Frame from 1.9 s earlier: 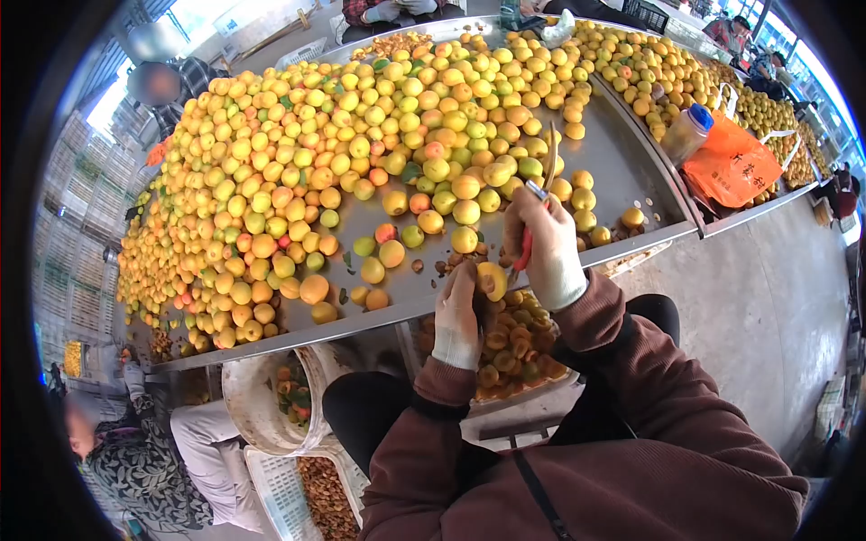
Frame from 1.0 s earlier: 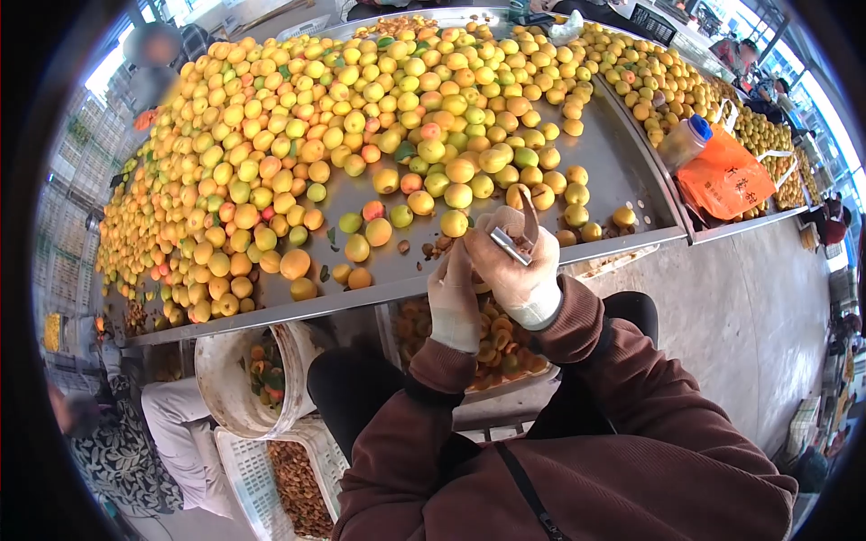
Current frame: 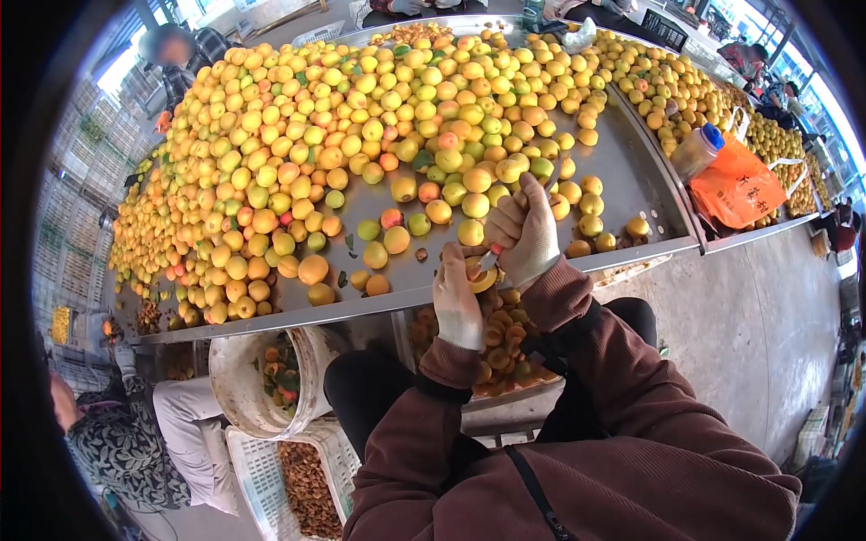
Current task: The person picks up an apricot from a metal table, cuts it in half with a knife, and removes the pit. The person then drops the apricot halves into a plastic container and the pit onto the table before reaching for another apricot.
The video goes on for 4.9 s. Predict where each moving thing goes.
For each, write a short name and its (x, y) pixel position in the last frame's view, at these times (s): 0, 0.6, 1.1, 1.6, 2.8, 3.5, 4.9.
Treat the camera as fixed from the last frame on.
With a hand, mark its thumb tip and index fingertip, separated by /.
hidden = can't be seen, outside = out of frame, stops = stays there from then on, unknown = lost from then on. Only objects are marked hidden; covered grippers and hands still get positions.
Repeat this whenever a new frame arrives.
red-handled knife with curved blade: (511, 227) (475, 271) (525, 196) (543, 188) (491, 228) (488, 248) (455, 258)
orange-yellow apricot: (479, 275) (473, 291) (476, 296) (463, 291) hidden hidden hidden
orange-yellow apricot: (537, 206) (537, 206) (530, 209) (525, 201) (445, 244) (438, 256) (434, 240)
left hand: (445, 245)/(479, 251) (435, 251)/(459, 254) (463, 263)/(484, 276) (445, 252)/(474, 274) (431, 245)/(445, 234) (459, 258)/(453, 240) (436, 257)/(428, 226)
right hand: (526, 174)/(529, 206) (470, 287)/(474, 262) (529, 210)/(537, 195) (534, 200)/(541, 198) (495, 232)/(482, 246) (485, 270)/(480, 243) (455, 282)/(466, 267)

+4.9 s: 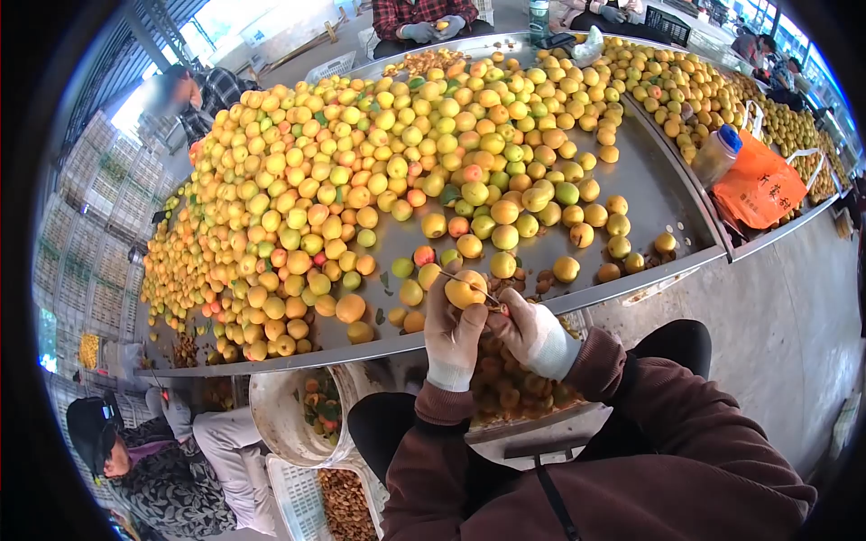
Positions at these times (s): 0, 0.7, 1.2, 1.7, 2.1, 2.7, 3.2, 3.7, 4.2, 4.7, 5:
red-handled knife with curved blade: (487, 298) (490, 304) (488, 300) (492, 301) (491, 301) (494, 305) (521, 266) (520, 270) (581, 244) (579, 253) (563, 245)
orange-yellow apricot: (465, 288) (469, 289) (463, 285) (470, 287) (474, 285) (475, 290) (493, 305) (509, 318) (505, 325) (511, 321) (510, 319)
left hand: (469, 302)/(459, 269) (443, 289)/(458, 271) (453, 287)/(449, 262) (477, 295)/(452, 263) (447, 281)/(477, 273) (440, 284)/(493, 281) (502, 292)/(511, 281) (479, 299)/(508, 299) (477, 298)/(514, 306) (493, 303)/(516, 308) (494, 300)/(514, 309)
right hand: (488, 321)/(499, 305) (485, 320)/(500, 303) (482, 323)/(495, 306) (489, 323)/(503, 307) (491, 322)/(501, 297) (495, 319)/(509, 300) (513, 277)/(526, 274) (509, 289)/(512, 286) (553, 248)/(556, 273) (542, 249)/(553, 276) (532, 242)/(540, 270)

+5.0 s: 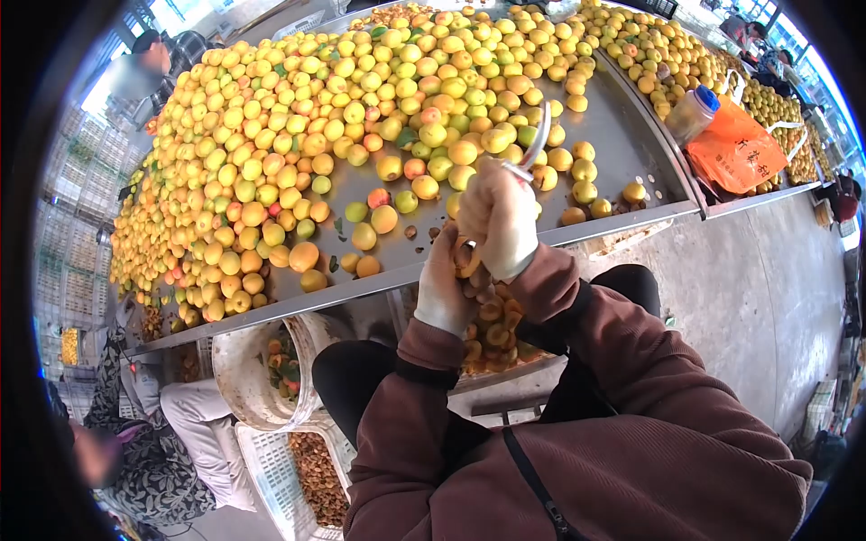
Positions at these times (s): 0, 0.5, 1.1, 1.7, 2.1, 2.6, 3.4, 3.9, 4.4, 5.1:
red-handled knife with curved blade: (518, 172) (511, 158) (494, 186) (465, 221) (461, 226) (458, 236) (448, 229) (445, 234) (432, 247) (462, 209)
orange-yellow apricot: (464, 256) (407, 222) hidden hidden hidden hidden hidden hidden hidden hidden
greenish-yellow apricot: hidden (525, 210) (487, 220) (435, 219) (436, 219) (437, 216) (430, 215) (423, 215) (415, 233) (460, 256)
left hand: (446, 236)/(468, 245) (415, 210)/(416, 205) (472, 236)/(462, 206) (400, 216)/(436, 199) (407, 220)/(435, 199) (418, 222)/(455, 207) (417, 209)/(434, 199) (399, 211)/(436, 209) (382, 225)/(435, 226) (431, 225)/(452, 213)
right hand: (484, 169)/(493, 197) (498, 170)/(512, 168) (486, 199)/(499, 205) (467, 241)/(471, 236) (462, 249)/(464, 232) (449, 250)/(458, 226) (442, 247)/(445, 223) (438, 250)/(446, 223) (435, 265)/(448, 244) (450, 224)/(470, 228)

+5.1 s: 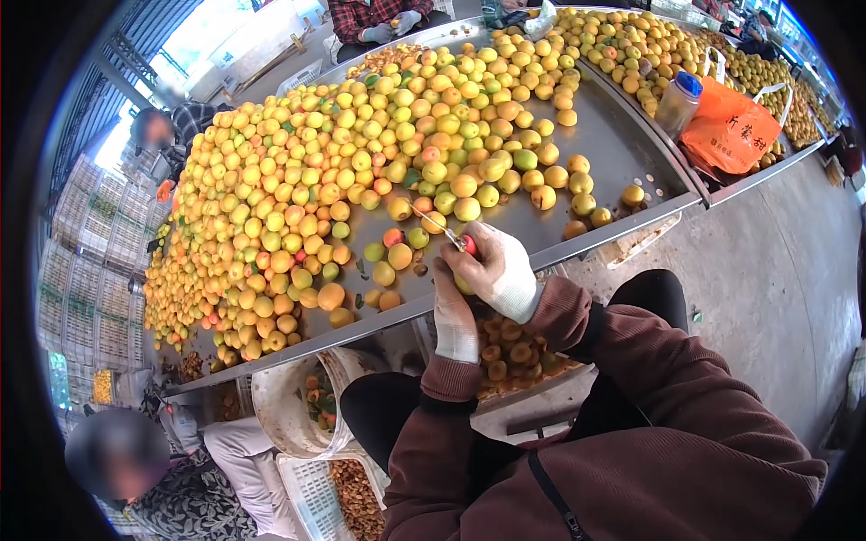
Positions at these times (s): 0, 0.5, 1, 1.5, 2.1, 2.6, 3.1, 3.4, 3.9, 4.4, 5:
red-handled knife with curved blade: (456, 239) (459, 251) (485, 259) (512, 207) (518, 245) (510, 202) (509, 196) (498, 194) (552, 169) (545, 224) (494, 227)
greenish-yellow apricot: (463, 281) (468, 290) (474, 299) (485, 305) (492, 306) (488, 303) (483, 294) (474, 290) (422, 260) (464, 295) hidden
small orange apricot: (574, 230) (574, 230) (574, 230) (574, 230) (574, 230) (574, 230) (574, 230) (574, 230) (574, 230) (530, 245) (471, 265)
left hand: (434, 257)/(454, 243) (444, 264)/(459, 253) (489, 304)/(482, 292) (456, 276)/(492, 280) (458, 275)/(490, 283) (453, 271)/(482, 277) (448, 263)/(473, 262) (456, 258)/(482, 262) (428, 247)/(425, 239) (449, 262)/(482, 277) (465, 277)/(460, 254)
right hand: (446, 254)/(467, 255) (457, 261)/(468, 259) (472, 267)/(483, 272) (485, 210)/(492, 241) (471, 239)/(483, 250) (476, 201)/(491, 229) (482, 189)/(498, 218) (470, 193)/(489, 221) (543, 178)/(554, 184) (552, 231)/(558, 224) (479, 253)/(480, 262)

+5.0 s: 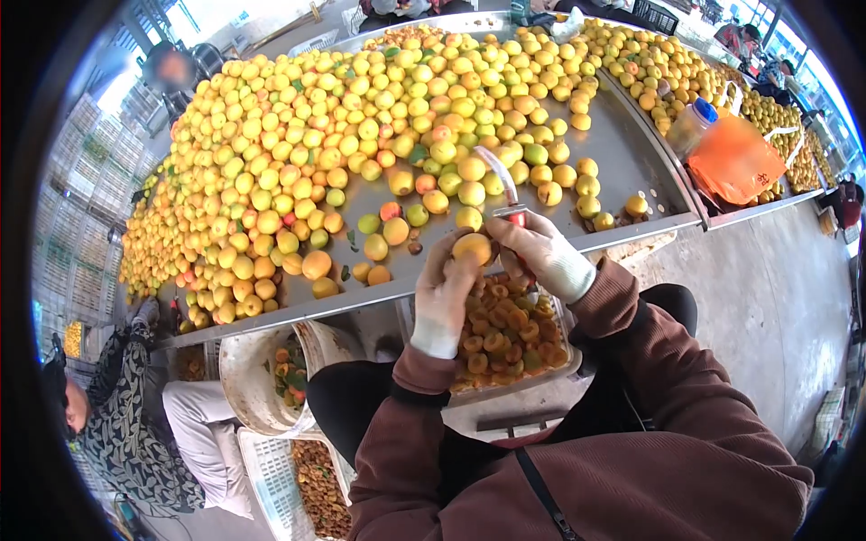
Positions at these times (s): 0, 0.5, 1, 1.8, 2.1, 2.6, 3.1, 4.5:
red-handled knife with curved blade: (511, 210) (480, 244) (491, 246) (468, 245) (469, 243) (456, 240) (446, 255) (456, 257)
small orange apricot: (472, 249) (452, 240) (465, 235) (445, 226) (450, 233) (436, 225) (432, 244) hidden
left hand: (475, 256)/(469, 233) (430, 241)/(463, 225) (472, 236)/(469, 215) (430, 219)/(444, 204) (447, 222)/(456, 217) (426, 223)/(439, 212) (412, 235)/(451, 236) (446, 265)/(473, 260)
right hand: (494, 233)/(490, 244) (475, 268)/(483, 258) (479, 269)/(489, 249) (464, 263)/(472, 240) (463, 259)/(465, 228) (452, 262)/(453, 227) (451, 272)/(462, 251) (461, 266)/(470, 257)

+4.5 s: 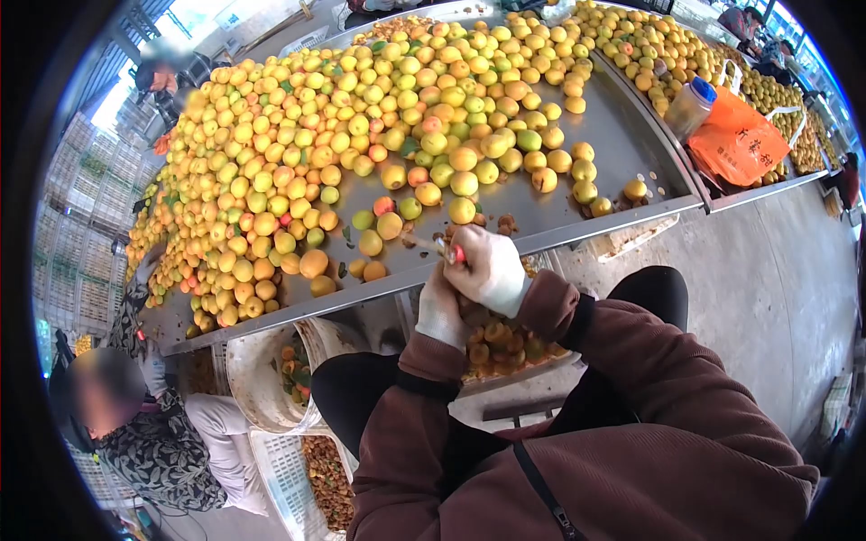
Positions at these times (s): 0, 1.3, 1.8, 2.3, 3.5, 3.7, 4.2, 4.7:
red-handled knife with curved blade: (445, 250) (518, 184) (483, 263) (495, 172) (425, 273) (459, 193) (459, 206) (494, 170)
small orange apricot: hidden (463, 271) (462, 265) (462, 259) (440, 240) (437, 237) (417, 247) hidden
left hand: (438, 258)/(465, 252) (438, 239)/(468, 252) (468, 251)/(473, 229) (440, 235)/(462, 244) (452, 230)/(459, 221) (422, 218)/(441, 219) (396, 222)/(420, 226) (456, 216)/(442, 198)
right hand: (451, 259)/(460, 250) (483, 205)/(489, 218) (438, 251)/(455, 251) (469, 181)/(483, 203) (405, 265)/(405, 260) (414, 203)/(424, 208) (455, 222)/(464, 200) (491, 185)/(497, 185)

